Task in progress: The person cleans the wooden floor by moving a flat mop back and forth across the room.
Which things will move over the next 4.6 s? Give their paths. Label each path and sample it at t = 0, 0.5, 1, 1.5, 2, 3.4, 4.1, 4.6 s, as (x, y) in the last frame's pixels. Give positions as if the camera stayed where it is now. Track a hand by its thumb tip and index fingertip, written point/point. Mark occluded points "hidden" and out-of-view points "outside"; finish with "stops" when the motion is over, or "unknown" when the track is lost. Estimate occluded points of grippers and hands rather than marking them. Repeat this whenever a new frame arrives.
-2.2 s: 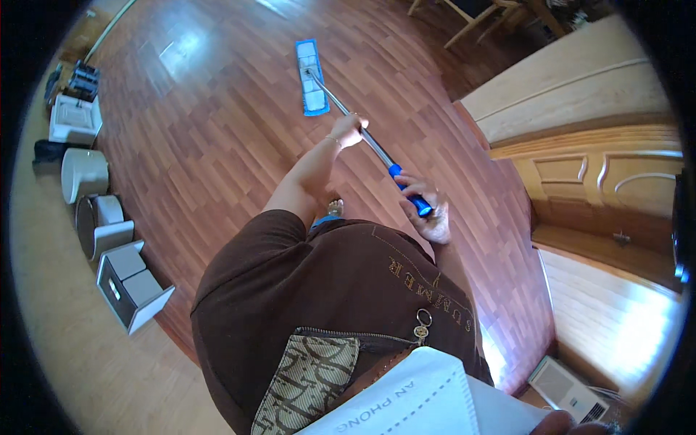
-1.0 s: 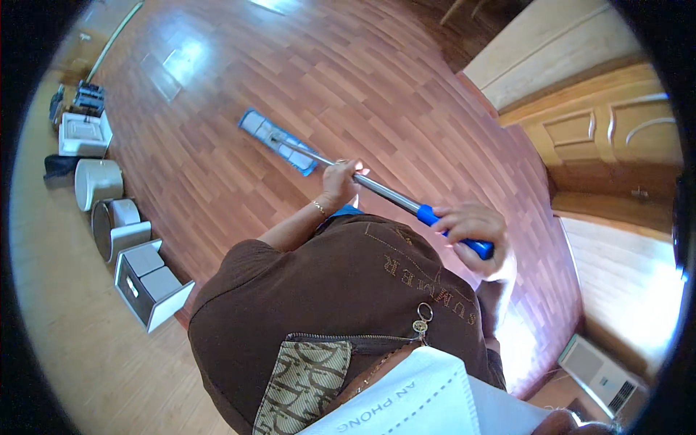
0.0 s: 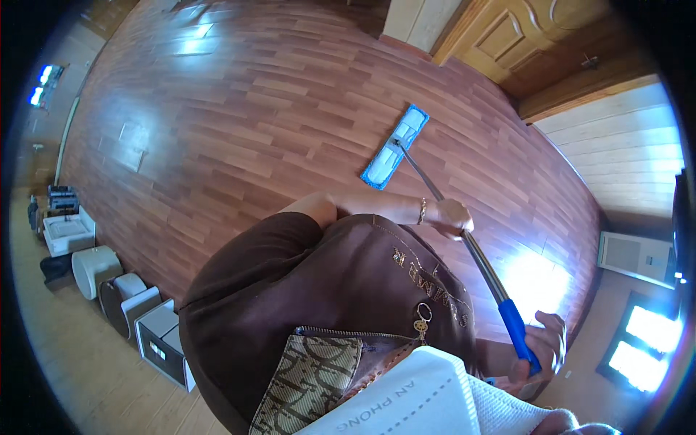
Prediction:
blue flat mop with metal handle: (440, 201) (370, 171) (274, 168) (255, 237) (275, 264) (404, 212) (307, 255) (259, 289)
left hand: (459, 237)/(456, 232) (406, 193)/(398, 191) (312, 166)/(302, 171) (277, 215)/(275, 224) (286, 243)/(285, 251) (438, 220)/(431, 215) (342, 231)/(336, 234) (275, 261)/(274, 267)
right hand: (521, 364)/(531, 336) (499, 300)/(502, 266) (362, 207)/(360, 198) (339, 234)/(331, 230) (339, 251)/(337, 248) (527, 368)/(537, 326) (480, 336)/(456, 306) (335, 297)/(329, 288)

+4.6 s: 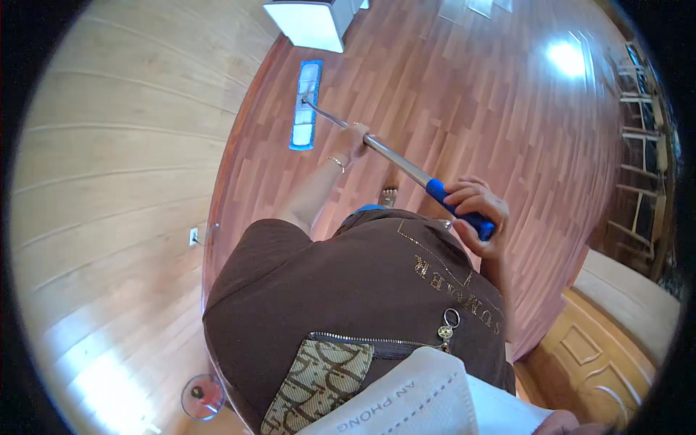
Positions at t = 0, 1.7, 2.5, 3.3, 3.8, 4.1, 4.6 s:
blue flat mop with metal handle: (359, 134) (449, 218) (435, 268) (508, 253) (493, 364) (456, 384) (415, 377)
left hand: (375, 139)/(365, 141) (450, 207)/(442, 202) (432, 236)/(459, 211) (491, 234)/(494, 218) (517, 379)/(522, 379) (499, 392)/(498, 396) (474, 398)/(471, 397)
right hand: (455, 224)/(460, 213) (389, 332)/(411, 323) (393, 248)/(414, 239) (475, 207)/(476, 206) (476, 329)/(478, 330) (444, 352)/(440, 356) (400, 349)/(395, 349)

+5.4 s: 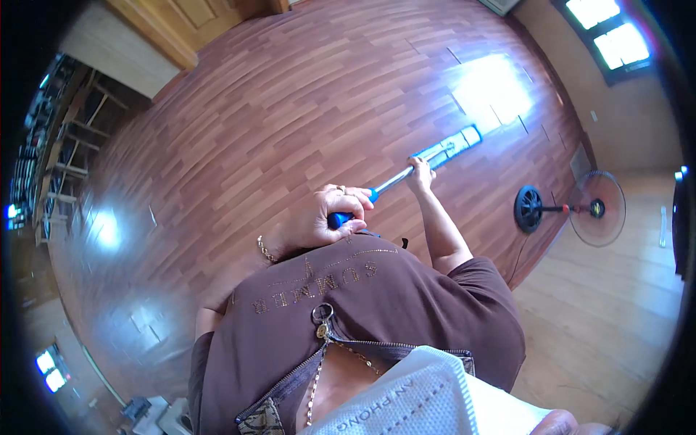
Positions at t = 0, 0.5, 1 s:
blue flat mop with metal handle: (411, 171) (315, 154) (237, 250)
left hand: (363, 227)/(361, 218) (320, 252)/(312, 250) (318, 339)/(288, 346)
right hand: (408, 169)/(407, 164) (309, 158)/(317, 147) (248, 254)/(247, 241)

